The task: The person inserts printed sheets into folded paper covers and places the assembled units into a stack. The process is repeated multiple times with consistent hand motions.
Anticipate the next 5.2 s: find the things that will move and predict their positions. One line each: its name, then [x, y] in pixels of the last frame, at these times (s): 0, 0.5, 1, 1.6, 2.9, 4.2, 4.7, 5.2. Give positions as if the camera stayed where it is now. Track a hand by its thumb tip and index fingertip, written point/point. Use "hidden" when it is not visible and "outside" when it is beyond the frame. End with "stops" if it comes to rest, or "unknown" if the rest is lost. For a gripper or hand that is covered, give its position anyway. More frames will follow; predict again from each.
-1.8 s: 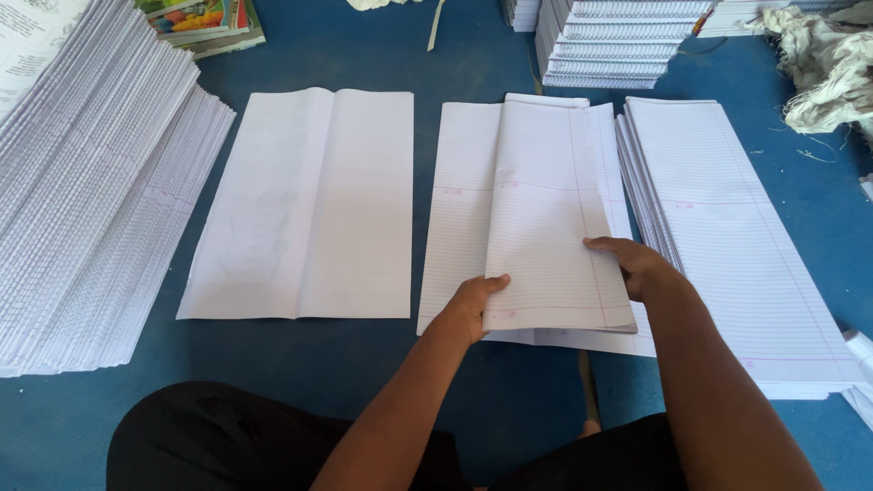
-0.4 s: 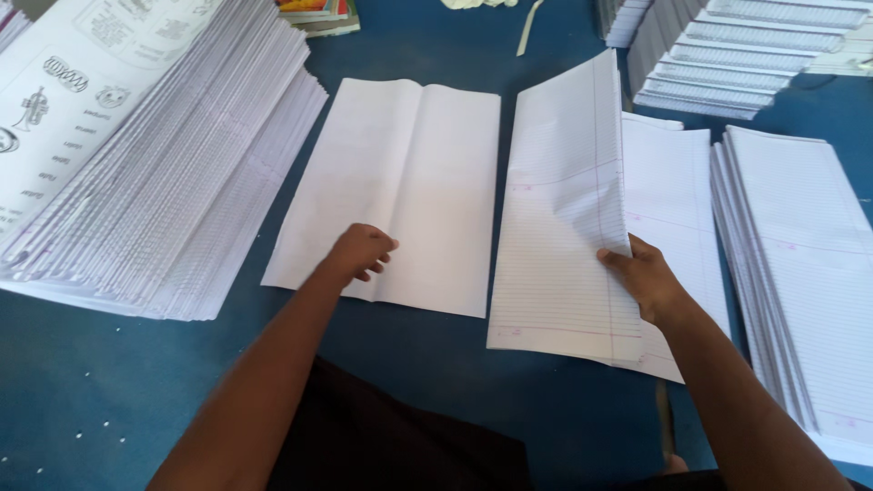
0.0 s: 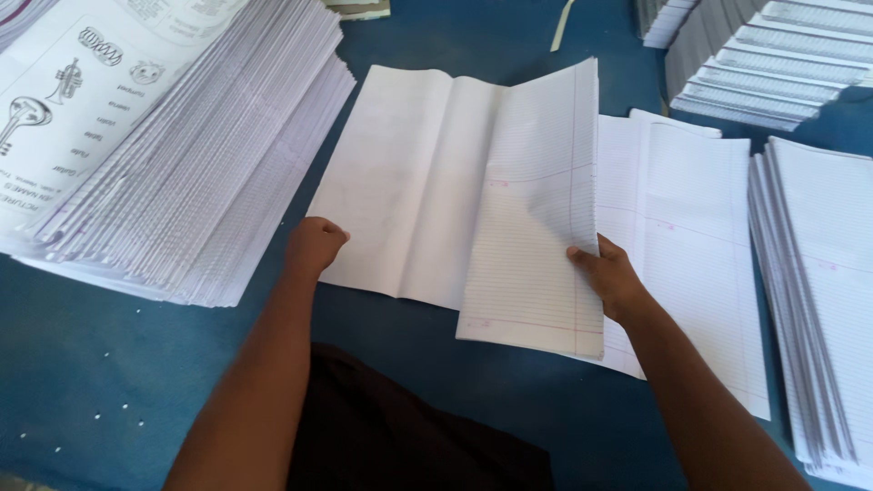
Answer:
folded ruled paper bundle: [536, 218] [519, 222] [524, 225] [524, 221] [488, 187] hidden hidden hidden
sheet printed with musical instruments: [423, 184] [422, 185] [421, 184] [423, 178] [436, 143] [488, 185] [495, 187] [495, 192]
left hand: [347, 236]/[339, 236] [326, 249]/[303, 248] [318, 255]/[296, 251] [334, 225]/[327, 226] [418, 201]/[419, 201] [433, 229]/[438, 225] [432, 229]/[436, 228] [446, 230]/[454, 235]
right hand: [571, 249]/[573, 240] [552, 256]/[557, 250] [550, 263]/[554, 258] [551, 259]/[555, 254] [497, 211]/[503, 203] [499, 221]/[503, 216] [515, 222]/[515, 218] [519, 228]/[531, 238]

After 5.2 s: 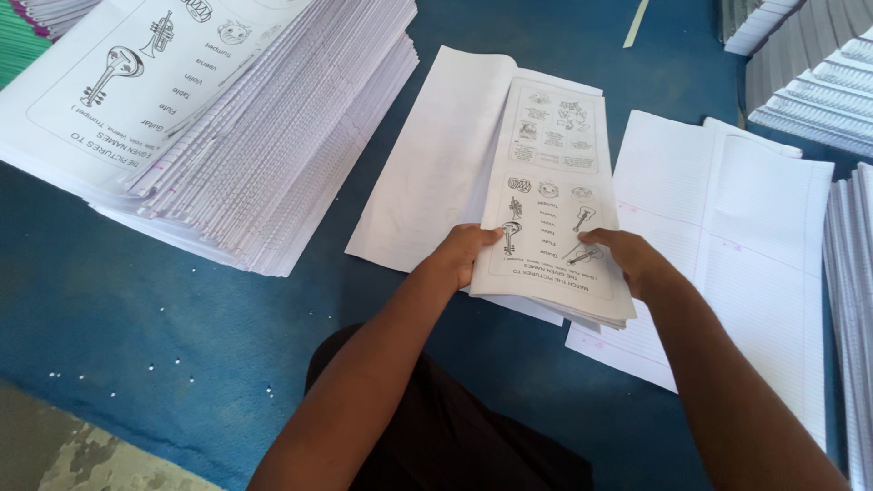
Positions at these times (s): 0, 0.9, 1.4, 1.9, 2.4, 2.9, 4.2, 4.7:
sheet printed with musical instruments: [552, 194] [583, 217] [617, 154] [699, 132] [732, 138] [727, 143] [696, 134] [661, 146]
left hand: [501, 230]/[506, 235] [512, 250]/[516, 253] [551, 161]/[554, 157] [613, 162]/[621, 159] [614, 187]/[621, 172] [603, 214]/[611, 199] [599, 207]/[606, 205] [590, 176]/[590, 171]
right hand: [582, 237]/[590, 247] [618, 276]/[618, 262] [647, 267]/[644, 246] [698, 241]/[718, 216] [703, 245]/[736, 207] [706, 241]/[720, 211] [670, 262]/[669, 246] [678, 245]/[667, 236]

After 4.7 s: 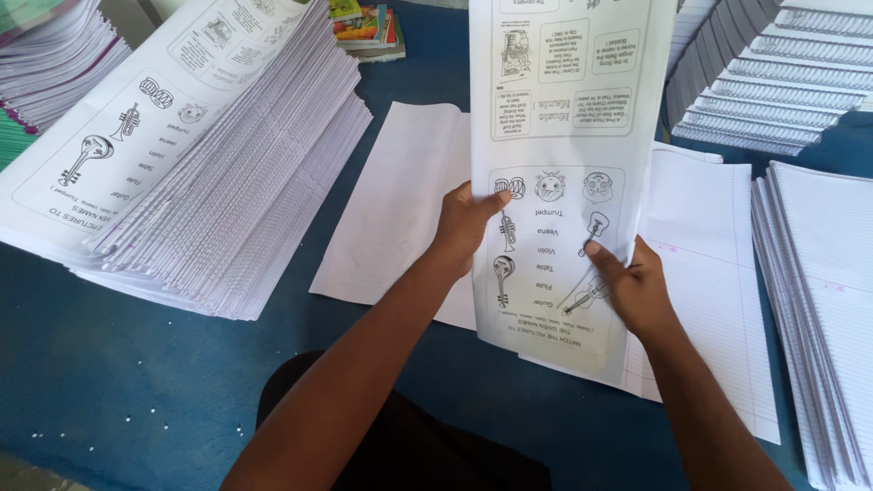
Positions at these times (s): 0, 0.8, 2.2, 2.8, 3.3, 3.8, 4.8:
sheet printed with musical instruments: [562, 164] [571, 173] [290, 74] [209, 109] [216, 107] [228, 107] [210, 88]
left hand: [508, 196]/[511, 192] [509, 280]/[503, 254] [156, 128]/[162, 86] [79, 154]/[85, 118] [104, 132]/[70, 99] [105, 145]/[86, 137] [312, 136]/[328, 124]
right hand: [590, 247]/[584, 240] [593, 250]/[591, 240] [237, 114]/[254, 94] [157, 163]/[184, 149] [150, 178]/[203, 140] [173, 177]/[222, 144] [430, 188]/[471, 180]

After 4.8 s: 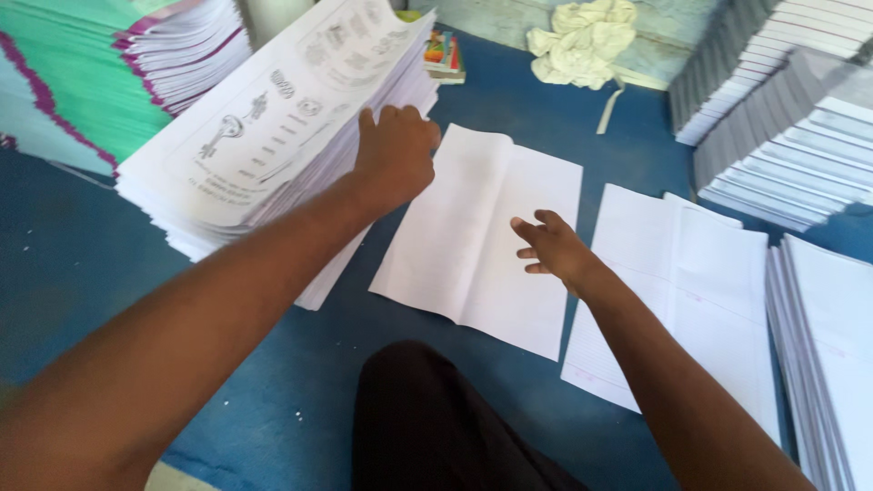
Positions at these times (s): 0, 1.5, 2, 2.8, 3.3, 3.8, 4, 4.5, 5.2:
large creased ruled sheets: [671, 307] [696, 317] [694, 316] [691, 314] [693, 315] [702, 312] stops
folded ruled paper bundle: [839, 355] [839, 355] [839, 355] [839, 355] [839, 355] [839, 355] [839, 355] [839, 355] outside
left hand: [416, 159]/[430, 149] [586, 359]/[570, 350] [594, 359]/[588, 357] [612, 360]/[611, 356] [608, 354]/[597, 349] [603, 329]/[595, 350] [600, 331]/[598, 355] [602, 355]/[594, 353] [600, 362]/[589, 348]
right hand: [515, 219]/[542, 216] [668, 429]/[686, 385] [658, 428]/[684, 380] [627, 363]/[623, 372] [644, 369]/[646, 374] [648, 355]/[654, 373] [669, 353]/[672, 370] [818, 399]/[868, 382] [836, 433]/[868, 447]

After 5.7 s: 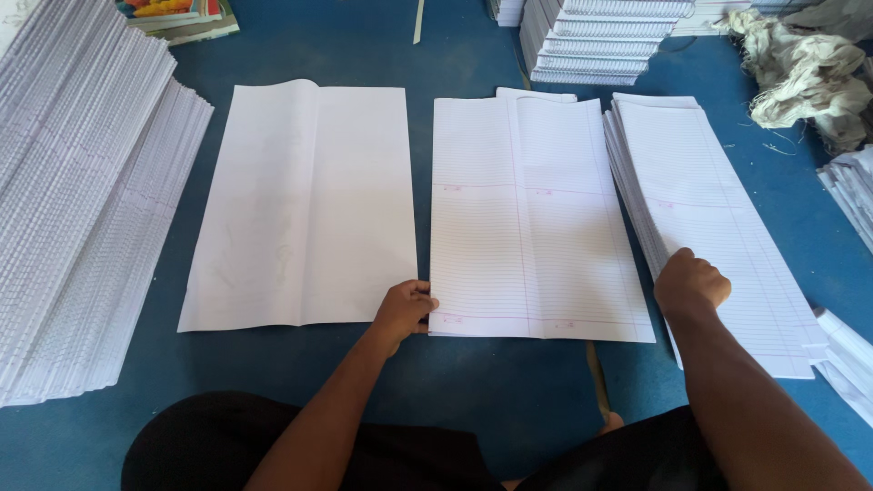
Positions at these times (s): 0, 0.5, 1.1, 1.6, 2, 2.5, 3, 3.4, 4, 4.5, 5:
large creased ruled sheets: [528, 215] [524, 215] [515, 215] [519, 217] [517, 215] [516, 216] [519, 219] [513, 216] [547, 203] [569, 198] [568, 208]
folded ruled paper bundle: [707, 221] [706, 209] [603, 205] [593, 207] [589, 210] [586, 211] [589, 215] [589, 213] [610, 214] [647, 221] [639, 206]
left hand: [437, 301]/[433, 290] [435, 299]/[431, 289] [436, 302]/[433, 292] [435, 302]/[431, 291] [433, 303]/[429, 291] [435, 301]/[427, 293] [450, 285]/[445, 295] [481, 278]/[470, 290] [574, 259]/[565, 283] [622, 280]/[612, 306] [623, 291]/[614, 311]
right hand: [668, 276]/[679, 278] [677, 239]/[685, 227] [636, 197]/[644, 159] [629, 221]/[650, 194] [627, 228]/[649, 201] [623, 232]/[648, 203] [622, 236]/[644, 207] [619, 236]/[644, 208] [625, 227]/[639, 217] [635, 191]/[642, 213] [588, 241]/[631, 229]

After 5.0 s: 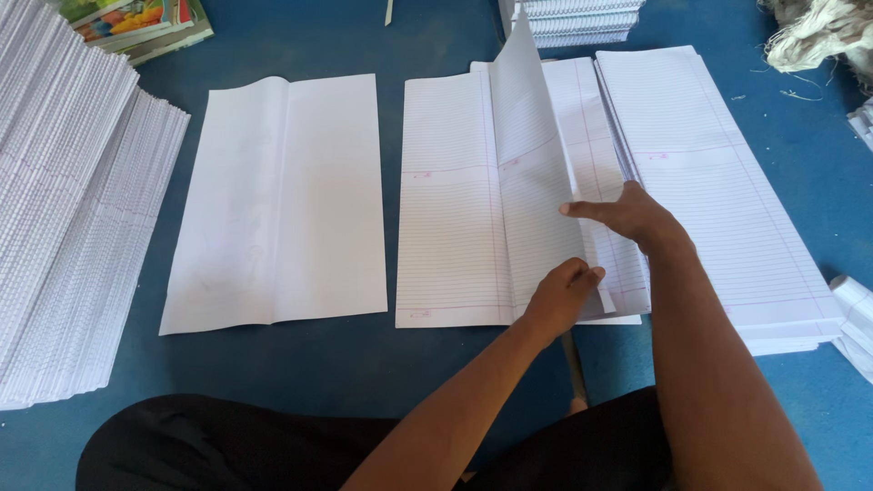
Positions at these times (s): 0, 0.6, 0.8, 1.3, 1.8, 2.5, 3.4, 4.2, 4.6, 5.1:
large creased ruled sheets: [542, 184] [562, 183] [558, 186] [541, 190] [534, 194] [526, 196] [507, 187] [489, 206] stops
left hand: [601, 270]/[595, 291] [513, 260]/[499, 255] [497, 259]/[491, 256] [479, 255]/[487, 260] [488, 257]/[491, 261] [483, 266]/[482, 269] [388, 244]/[395, 257] [229, 272]/[223, 280] [201, 299]/[149, 296] [198, 299]/[169, 300]
right hand: [564, 218]/[617, 201] [602, 208]/[619, 194] [597, 204]/[615, 197] [582, 220]/[607, 224] [556, 214]/[590, 220] [550, 233]/[572, 240] [533, 217]/[540, 202] [516, 251]/[535, 244] stops

